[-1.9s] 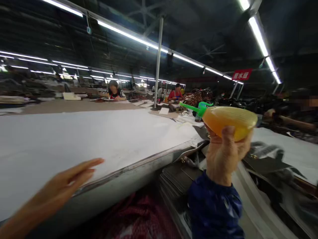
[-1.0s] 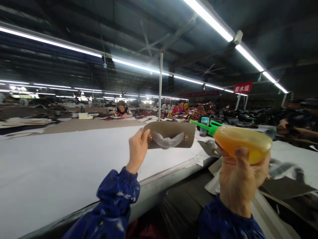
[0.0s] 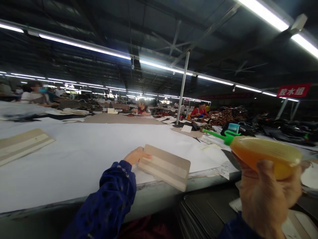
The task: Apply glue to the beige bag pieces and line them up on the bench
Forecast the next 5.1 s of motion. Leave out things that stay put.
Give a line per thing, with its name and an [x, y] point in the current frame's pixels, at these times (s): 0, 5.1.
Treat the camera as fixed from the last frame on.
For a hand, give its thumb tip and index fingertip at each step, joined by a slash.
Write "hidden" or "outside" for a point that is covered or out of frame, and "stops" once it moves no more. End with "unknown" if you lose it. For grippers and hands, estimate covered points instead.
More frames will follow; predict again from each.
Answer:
beige bag piece with handle: [164, 167] [170, 180]
left hand: [151, 151]/[151, 153] [149, 184]/[149, 179]

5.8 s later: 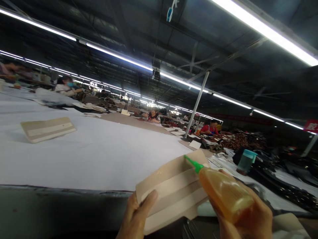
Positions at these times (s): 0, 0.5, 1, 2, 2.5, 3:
glue bottle with green nozzle: [224, 191] [218, 195] [213, 199] [235, 192] [230, 193] [225, 194]
beige bag piece with handle: [174, 191] [170, 191] [169, 190] [165, 188] [163, 185] [164, 185]
left hand: [155, 190]/[155, 185] [154, 189]/[154, 184] [155, 187]/[157, 180] [149, 186]/[150, 173] [148, 184]/[150, 175] [150, 185]/[151, 179]

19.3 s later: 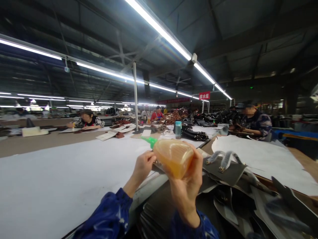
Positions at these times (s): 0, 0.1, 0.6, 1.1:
glue bottle with green nozzle: [172, 156] [173, 156] [163, 154] [161, 153]
beige bag piece with handle: hidden [151, 157] [97, 191] [95, 203]
right hand: [165, 163]/[185, 144] [165, 162]/[185, 143] [153, 159]/[172, 141] [154, 157]/[171, 141]

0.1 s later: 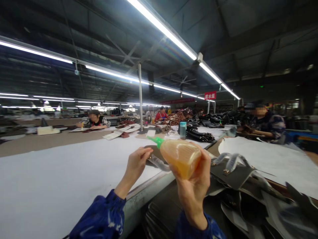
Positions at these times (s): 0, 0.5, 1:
glue bottle with green nozzle: [180, 157] [169, 155] [167, 153]
beige bag piece with handle: [157, 157] [104, 188] [102, 201]
left hand: [151, 151]/[153, 151] [129, 217]/[136, 211] [83, 179]/[85, 175]
right hand: [171, 162]/[192, 144] [159, 159]/[178, 142] [160, 157]/[177, 142]

